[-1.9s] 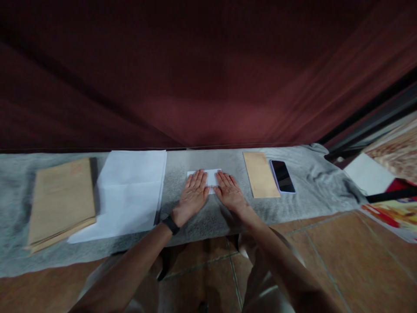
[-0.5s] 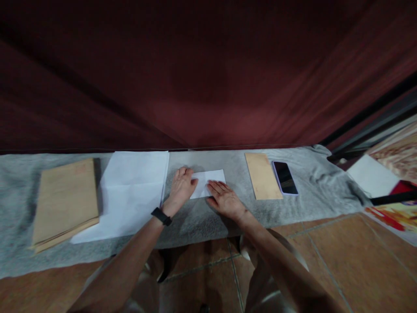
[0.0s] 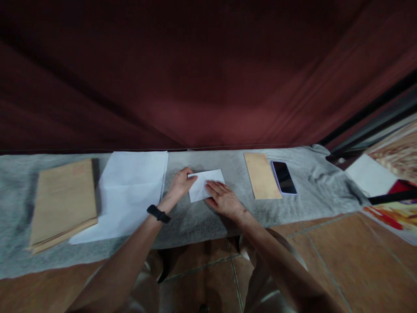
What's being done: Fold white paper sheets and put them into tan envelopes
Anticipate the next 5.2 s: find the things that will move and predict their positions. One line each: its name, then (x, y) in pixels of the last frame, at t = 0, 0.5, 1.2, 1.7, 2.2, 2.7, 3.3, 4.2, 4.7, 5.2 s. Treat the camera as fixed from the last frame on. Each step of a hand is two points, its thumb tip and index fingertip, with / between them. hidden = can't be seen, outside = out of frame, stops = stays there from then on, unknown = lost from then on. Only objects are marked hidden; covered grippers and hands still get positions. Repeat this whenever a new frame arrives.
folded white paper sheet: (207, 185) (206, 177) (211, 181) (210, 185) stops
left hand: (196, 178)/(194, 178) (194, 164)/(196, 171) (199, 181)/(199, 176) (205, 183)/(205, 173) (216, 193)/(214, 179) (218, 198)/(216, 182) (209, 198)/(209, 183) (210, 193)/(211, 181) unknown
right hand: (208, 200)/(204, 187) (218, 186)/(211, 177) (225, 180)/(226, 180) (223, 186)/(222, 188) (225, 184)/(224, 188) (218, 183)/(215, 176) (207, 190)/(207, 177) (217, 188)/(219, 176) (222, 186)/(221, 175) (203, 190)/(204, 176)

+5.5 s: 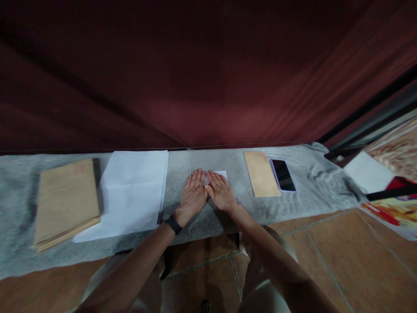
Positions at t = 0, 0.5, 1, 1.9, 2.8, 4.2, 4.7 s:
folded white paper sheet: (209, 184) (208, 184) (210, 184) (210, 183) (212, 183) (212, 182) (212, 169)
left hand: (204, 188)/(204, 175) (200, 187)/(197, 174) (197, 188)/(192, 175) (211, 192)/(210, 178) (202, 190)/(199, 176) (204, 190)/(199, 175) (210, 186)/(209, 168)
right hand: (206, 187)/(207, 175) (215, 186)/(217, 173) (223, 184)/(225, 173) (213, 187)/(212, 175) (223, 184)/(223, 173) (225, 178)/(224, 182) (223, 176)/(222, 179)

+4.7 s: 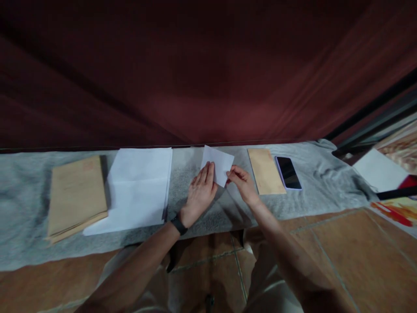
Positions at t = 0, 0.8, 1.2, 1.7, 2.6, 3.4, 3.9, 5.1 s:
folded white paper sheet: (216, 165) (214, 175) (211, 182) stops
left hand: (214, 183)/(213, 165) (200, 175)/(197, 169) (197, 187)/(195, 173) (217, 193)/(216, 178) (222, 200)/(223, 185) (216, 197)/(217, 182) (209, 192)/(209, 177) (205, 187)/(201, 173)
right hand: (227, 173)/(226, 176) (227, 179)/(226, 180) (226, 181)/(225, 177) (226, 182)/(226, 178) (212, 189)/(210, 177) (212, 189)/(212, 176) (214, 189)/(215, 176) (220, 186)/(226, 173)

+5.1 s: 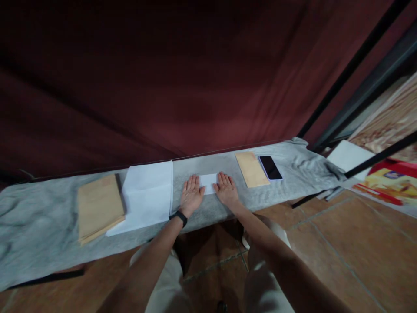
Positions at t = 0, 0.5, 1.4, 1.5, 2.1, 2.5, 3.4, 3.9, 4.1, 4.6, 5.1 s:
left hand: (202, 188)/(198, 178) (198, 190)/(195, 180) (204, 190)/(204, 179) (204, 190)/(203, 179) (202, 189)/(199, 178) (200, 188)/(196, 179) (209, 193)/(208, 182) (205, 192)/(204, 181) (204, 191)/(201, 181) (197, 185)/(194, 177) (195, 186)/(193, 178)
right hand: (215, 186)/(219, 175) (220, 185)/(222, 176) (208, 188)/(208, 179) (209, 187)/(209, 178) (215, 185)/(217, 176) (219, 185)/(220, 176) (210, 191)/(209, 181) (214, 189)/(214, 179) (217, 188)/(216, 178) (220, 186)/(220, 177) (220, 186)/(220, 177)

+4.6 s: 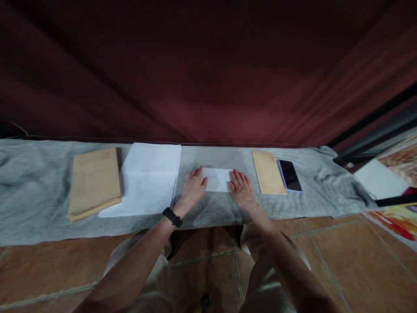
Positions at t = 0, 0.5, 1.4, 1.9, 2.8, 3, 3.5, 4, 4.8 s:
folded white paper sheet: (218, 180) (217, 180) (218, 178) (228, 166) (219, 176) (218, 176) stops
left hand: (205, 178)/(203, 168) (203, 178)/(201, 168) (206, 177)/(202, 166) (215, 174)/(213, 167) (206, 173)/(206, 166) (201, 175)/(206, 166) (221, 189)/(223, 178) (220, 189)/(223, 179) (224, 190)/(227, 180)
right hand: (230, 184)/(231, 173) (230, 184)/(231, 174) (220, 191)/(219, 176) (232, 173)/(226, 171) (230, 180)/(233, 180) (230, 181)/(233, 181) (232, 184)/(231, 188) (236, 185)/(233, 188) (236, 187)/(234, 189)

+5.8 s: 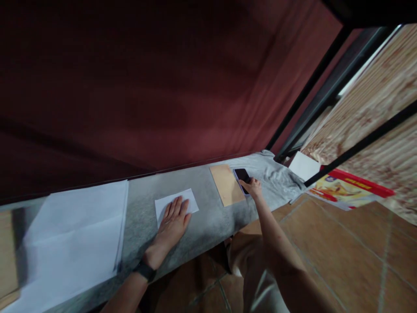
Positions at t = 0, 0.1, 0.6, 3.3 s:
right hand: (240, 182)/(249, 180) (240, 182)/(249, 181) (238, 181)/(248, 179) (254, 189)/(250, 182)

